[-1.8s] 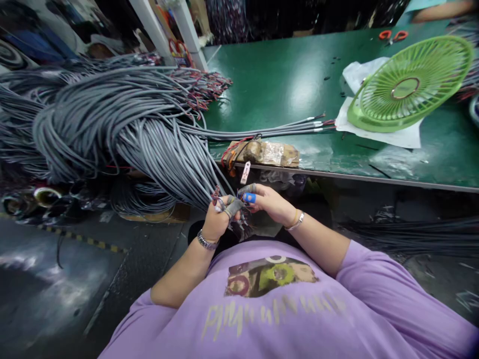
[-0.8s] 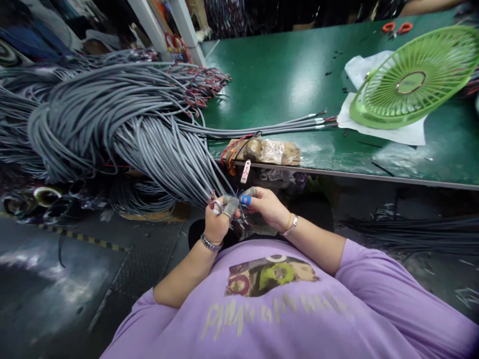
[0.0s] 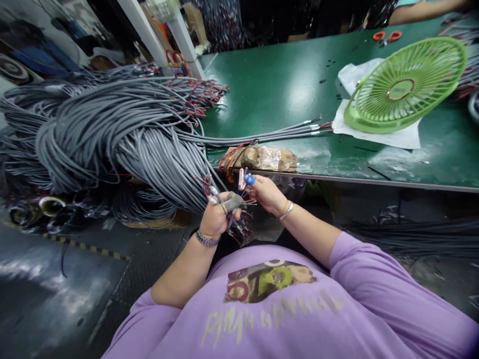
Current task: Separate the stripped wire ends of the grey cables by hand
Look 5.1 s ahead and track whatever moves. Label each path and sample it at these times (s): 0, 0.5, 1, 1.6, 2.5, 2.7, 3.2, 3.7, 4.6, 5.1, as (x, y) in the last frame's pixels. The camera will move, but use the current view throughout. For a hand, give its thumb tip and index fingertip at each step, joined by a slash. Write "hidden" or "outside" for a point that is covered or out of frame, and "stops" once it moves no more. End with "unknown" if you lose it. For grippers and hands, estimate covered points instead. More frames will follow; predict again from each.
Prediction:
bunch of grey cables with stripped ends: (214, 193) (217, 195) (215, 206) (217, 202) (220, 202) (221, 201) (221, 202) (221, 201) (218, 205) (220, 206)
right hand: (245, 176)/(245, 185) (250, 164)/(238, 179) (247, 168)/(238, 180) (249, 162)/(238, 177) (249, 166)/(241, 180) (247, 164)/(238, 180) (248, 164)/(239, 180) (248, 163)/(239, 177) (248, 168)/(240, 178) (246, 163)/(239, 179)

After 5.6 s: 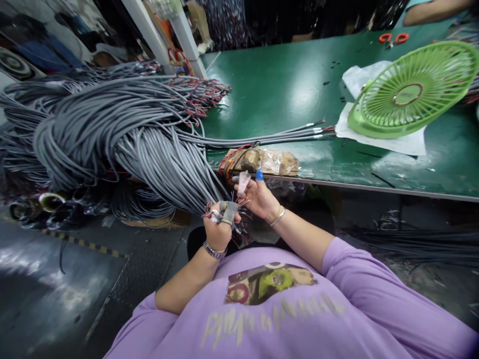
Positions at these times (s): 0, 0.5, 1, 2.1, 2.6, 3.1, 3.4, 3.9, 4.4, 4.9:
bunch of grey cables with stripped ends: (215, 214) (217, 208) (219, 207) (221, 205) (214, 214) (217, 206) (219, 206) (219, 213) (223, 219) (218, 214)
left hand: (233, 204)/(236, 214) (235, 199)/(236, 210) (236, 199)/(236, 209) (237, 199)/(233, 205) (230, 204)/(231, 215) (233, 197)/(231, 207) (234, 199)/(232, 206) (234, 204)/(231, 211) (236, 215)/(235, 220) (237, 212)/(236, 221)
right hand: (256, 167)/(241, 182) (248, 173)/(239, 183) (251, 168)/(240, 181) (247, 171)/(240, 180) (249, 170)/(237, 189) (251, 169)/(241, 184) (248, 165)/(239, 179) (253, 171)/(239, 190) (238, 205)/(242, 205) (242, 209)/(244, 204)

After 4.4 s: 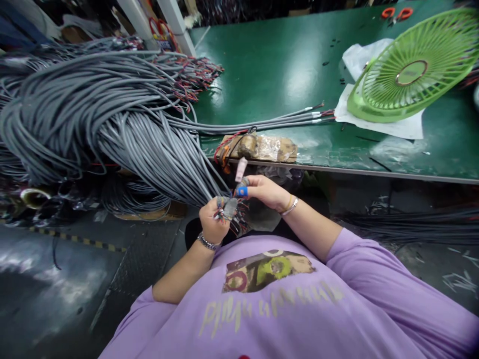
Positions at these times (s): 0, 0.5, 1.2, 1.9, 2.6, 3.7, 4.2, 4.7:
bunch of grey cables with stripped ends: (221, 207) (216, 203) (217, 206) (208, 202) (207, 202) (205, 202) (200, 191) (210, 186)
left hand: (234, 203)/(233, 209) (235, 200)/(234, 209) (238, 207)/(236, 213) (233, 201)/(230, 210) (230, 198)/(230, 208) (225, 196)/(225, 201) (229, 191)/(229, 198) (241, 188)/(237, 197)
right hand: (236, 192)/(240, 193) (240, 197)/(242, 192) (243, 189)/(238, 192) (231, 194)/(236, 196) (227, 192)/(234, 194) (234, 197)/(239, 197) (246, 164)/(238, 180) (249, 156)/(238, 174)

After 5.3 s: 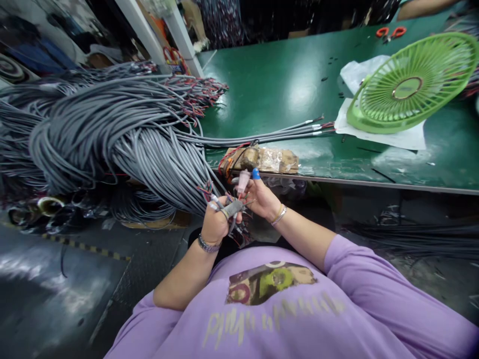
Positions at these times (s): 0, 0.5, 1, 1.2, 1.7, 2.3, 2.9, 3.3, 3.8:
bunch of grey cables with stripped ends: (213, 201) (213, 203) (214, 204) (210, 212) (215, 207) (210, 213) (212, 207) (213, 207) (210, 215)
left hand: (241, 203)/(238, 212) (239, 201)/(238, 210) (239, 202)/(237, 214) (234, 205)/(234, 211) (236, 201)/(236, 206) (232, 205)/(233, 211) (234, 199)/(233, 205) (234, 200)/(235, 207) (229, 204)/(230, 208)

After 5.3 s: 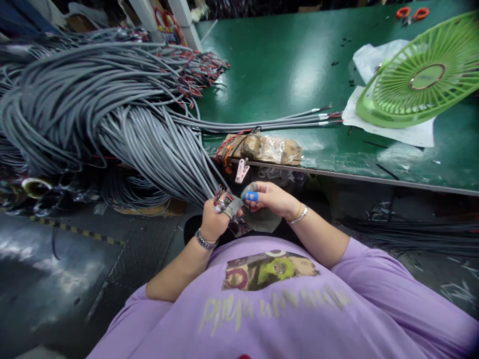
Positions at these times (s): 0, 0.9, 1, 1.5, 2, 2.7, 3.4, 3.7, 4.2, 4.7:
bunch of grey cables with stripped ends: (221, 203) (204, 195) (204, 195) (212, 191) (208, 199) (210, 195) (206, 203) (210, 196) stops
left hand: (240, 201)/(239, 210) (232, 192)/(232, 197) (232, 193)/(233, 197) (239, 192)/(238, 200) (234, 195)/(234, 202) (233, 190)/(233, 196) (230, 196)/(232, 203) (233, 190)/(234, 196) (233, 192)/(233, 201) (236, 192)/(237, 198)
right hand: (247, 195)/(248, 196) (243, 166)/(242, 178) (249, 160)/(241, 177) (247, 152)/(238, 168) (253, 155)/(237, 172) (248, 156)/(238, 168) (245, 163)/(239, 170) (246, 159)/(238, 169) (249, 159)/(236, 170) (248, 166)/(247, 177)

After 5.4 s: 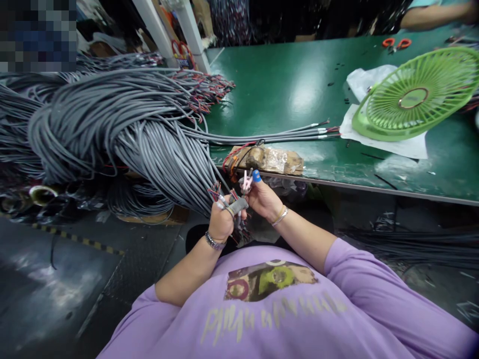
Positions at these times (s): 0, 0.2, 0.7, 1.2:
bunch of grey cables with stripped ends: (221, 200) (219, 201) (218, 209) (217, 211)
left hand: (245, 199)/(243, 209) (244, 201)/(244, 208) (238, 209)/(240, 214) (239, 208)/(242, 207)
right hand: (254, 169)/(245, 182) (259, 166)/(247, 180) (251, 191)/(248, 196) (261, 196)/(260, 198)

